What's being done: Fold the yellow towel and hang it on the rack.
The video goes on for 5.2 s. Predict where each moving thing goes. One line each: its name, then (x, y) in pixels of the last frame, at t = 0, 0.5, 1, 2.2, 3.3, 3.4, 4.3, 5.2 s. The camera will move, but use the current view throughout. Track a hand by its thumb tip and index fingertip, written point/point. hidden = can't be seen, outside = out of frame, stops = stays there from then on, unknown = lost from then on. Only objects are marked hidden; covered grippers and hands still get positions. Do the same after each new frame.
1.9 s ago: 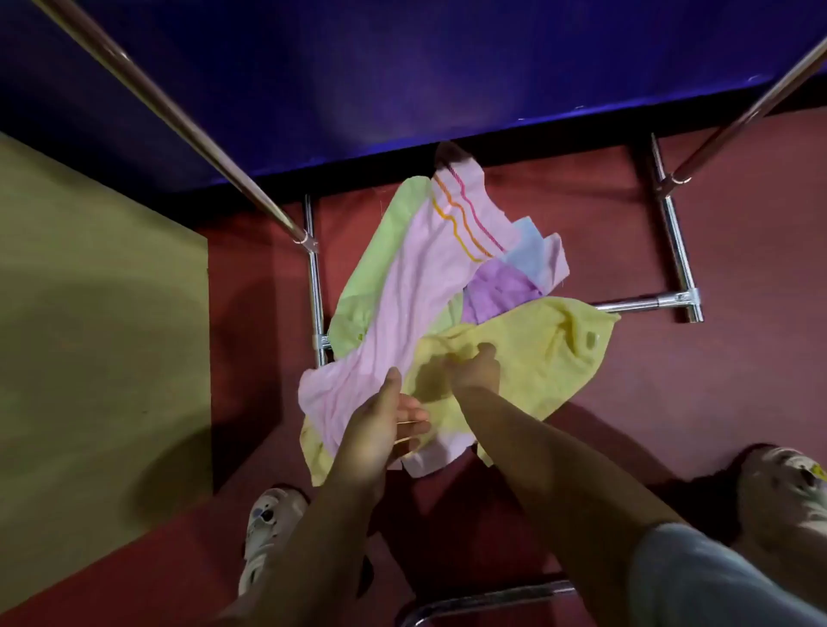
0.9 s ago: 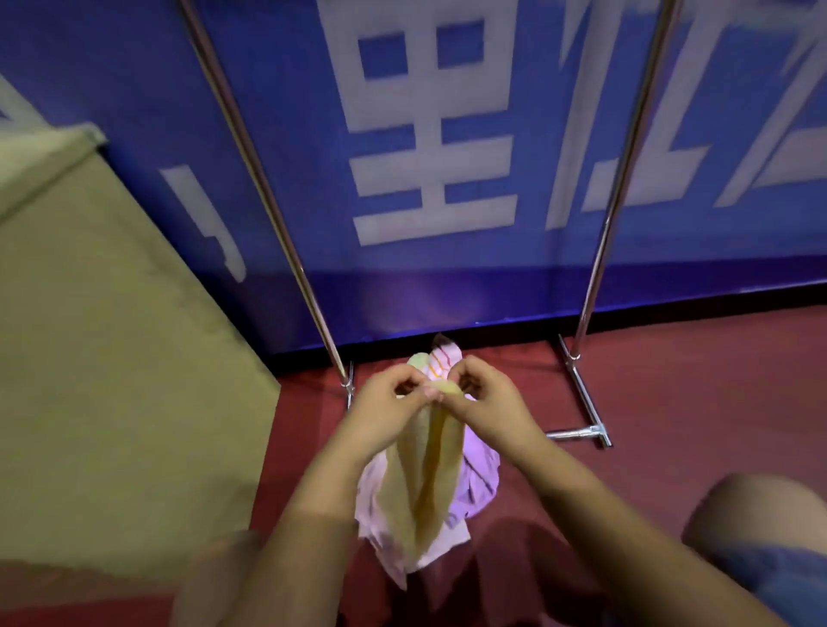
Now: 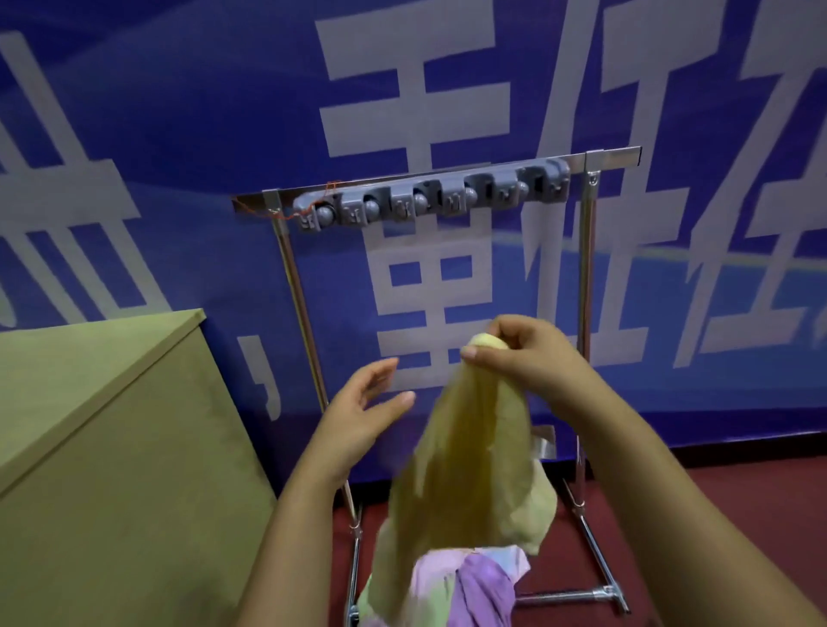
yellow towel: (465, 472) (422, 464) (443, 453) (391, 433) (437, 426) (430, 433) (439, 455) (441, 505)
left hand: (413, 395)/(404, 361) (404, 367)/(401, 363) (431, 372)/(425, 360) (377, 292)/(380, 296) (439, 374)/(431, 375) (446, 380)/(433, 377) (374, 357)/(365, 352) (452, 414)/(452, 406)
right hand: (457, 350)/(473, 355) (460, 401)/(472, 404) (406, 341)/(413, 354) (403, 435)/(420, 434) (447, 363)/(467, 365) (444, 362)/(465, 364) (491, 346)/(499, 369) (459, 404)/(457, 402)

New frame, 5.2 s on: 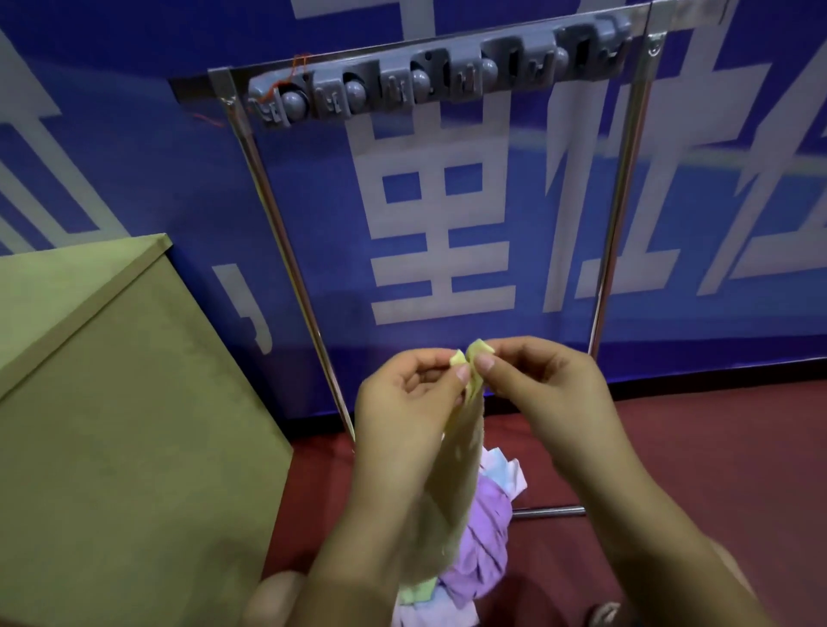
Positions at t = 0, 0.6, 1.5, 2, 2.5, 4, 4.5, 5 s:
yellow towel: (452, 478) (489, 478) (437, 420) (497, 370) (500, 386) (467, 421) (475, 439) (491, 427)
left hand: (467, 367)/(466, 358) (472, 369)/(474, 346) (457, 429)/(439, 358) (377, 287)/(387, 282) (416, 226)/(418, 247) (460, 290)/(477, 298) (450, 304)/(480, 298) (453, 335)/(477, 294)
right hand: (476, 356)/(472, 352) (477, 358)/(468, 347) (475, 324)/(463, 331) (596, 217)/(582, 225) (620, 218)/(601, 229) (475, 304)/(471, 276) (472, 315)/(465, 277) (478, 320)/(469, 272)

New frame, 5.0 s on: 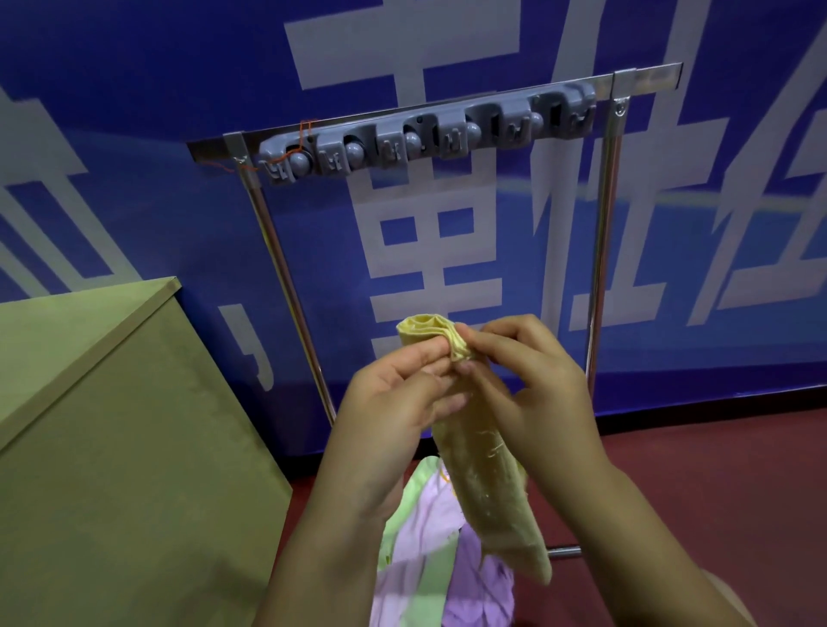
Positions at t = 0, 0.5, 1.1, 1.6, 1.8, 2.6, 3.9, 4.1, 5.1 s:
yellow towel: (478, 459) (444, 460) (470, 455) (477, 422) (475, 425) (450, 370) (435, 353) (429, 349) (447, 489)
left hand: (442, 373)/(461, 336) (439, 381)/(432, 328) (437, 328)/(439, 279) (497, 298)/(498, 282) (490, 255)/(491, 240) (423, 172)/(420, 162) (378, 148)/(374, 143) (378, 151)/(373, 139) (386, 369)/(380, 369)
right hand: (464, 359)/(454, 316) (482, 336)/(465, 323) (483, 308)/(468, 282) (494, 329)/(489, 315) (481, 400)/(477, 381) (490, 398)/(493, 377) (489, 404)/(498, 413) (478, 404)/(494, 410) (456, 409)/(457, 400)

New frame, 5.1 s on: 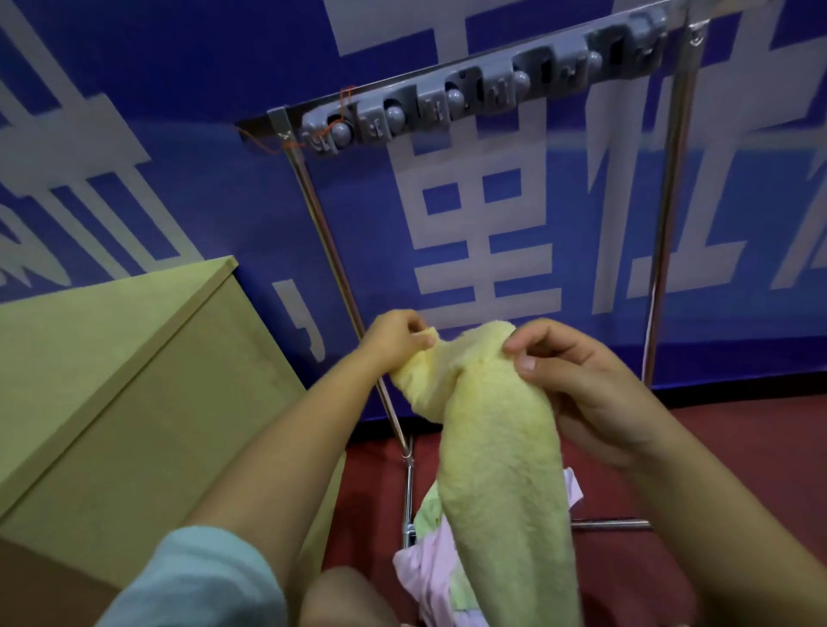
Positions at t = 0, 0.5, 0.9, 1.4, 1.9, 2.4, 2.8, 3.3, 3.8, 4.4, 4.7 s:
yellow towel: (498, 452) (495, 446) (490, 464) (464, 427) (481, 439) (479, 413) (482, 394) (463, 375) (466, 365) (450, 357) (433, 306)
left hand: (433, 337)/(427, 338) (445, 376)/(458, 431) (456, 389)/(456, 377) (406, 346)/(410, 346) (461, 317)/(438, 253) (427, 304)/(411, 267) (458, 308)/(436, 238) (429, 255)/(428, 218) (431, 245)/(431, 235) (386, 255)/(372, 242) (482, 323)/(423, 283)
right hand: (507, 371)/(509, 362) (504, 375)/(495, 364) (513, 368)/(502, 359) (486, 345)/(479, 330) (548, 293)/(514, 262) (489, 321)/(488, 267) (517, 297)/(517, 227) (496, 279)/(484, 220) (491, 256)/(481, 237) (444, 196)/(409, 183) (406, 182)/(365, 181)

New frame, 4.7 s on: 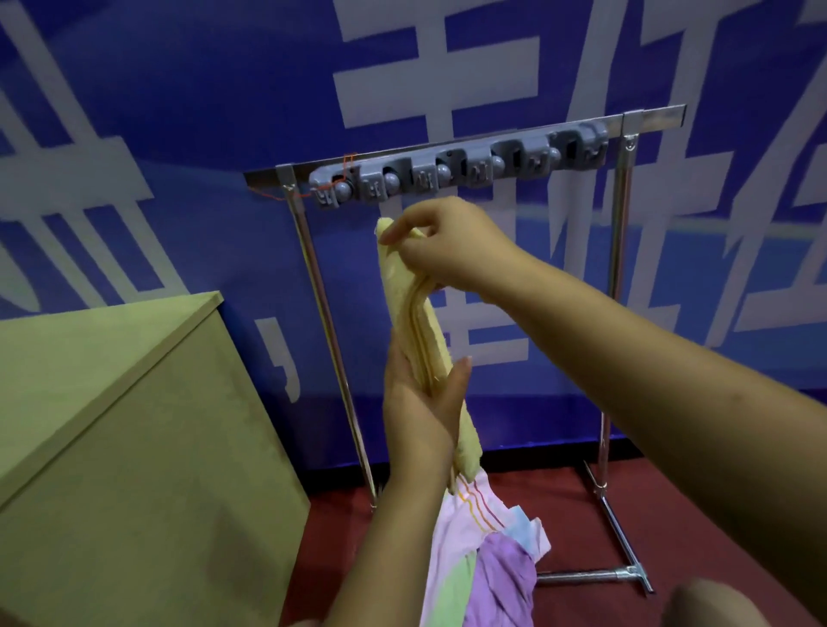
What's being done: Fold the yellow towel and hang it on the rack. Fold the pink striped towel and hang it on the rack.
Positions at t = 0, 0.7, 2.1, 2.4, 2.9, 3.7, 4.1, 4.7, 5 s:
yellow towel: (424, 343) (337, 284) (339, 233) (334, 252) (330, 260) (314, 249) stops
left hand: (467, 358)/(416, 322) (313, 280)/(303, 261) (302, 199)/(324, 181) (301, 198)/(327, 184) (316, 152)/(335, 184) (349, 401)/(370, 414) (436, 541)/(448, 559) (415, 552)/(425, 564) (418, 566)/(429, 581)
right hand: (410, 238)/(376, 235) (295, 153)/(280, 144) (394, 237)/(396, 226) (380, 280)/(382, 272) (372, 276)/(370, 268) (427, 391)/(424, 386) (512, 551)/(513, 554) (449, 555)/(452, 558) (452, 558)/(464, 561)

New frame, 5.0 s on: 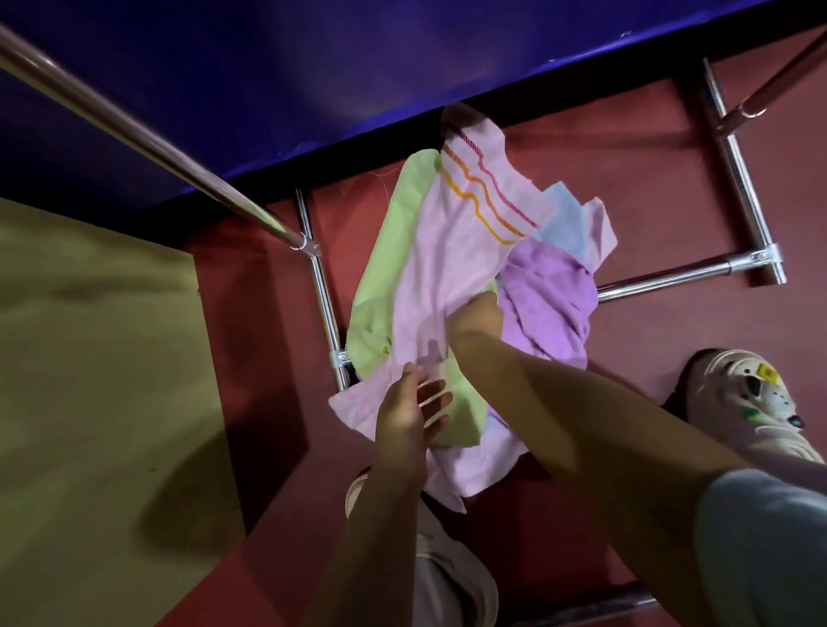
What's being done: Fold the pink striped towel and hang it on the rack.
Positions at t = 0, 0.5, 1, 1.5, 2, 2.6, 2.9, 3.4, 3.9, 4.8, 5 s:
pink striped towel: (439, 265) (462, 293) outside hidden hidden hidden hidden hidden hidden hidden hidden
left hand: (413, 363)/(436, 373) (414, 342)/(425, 337) unknown
right hand: (462, 307)/(479, 300) (509, 284)/(534, 252) unknown

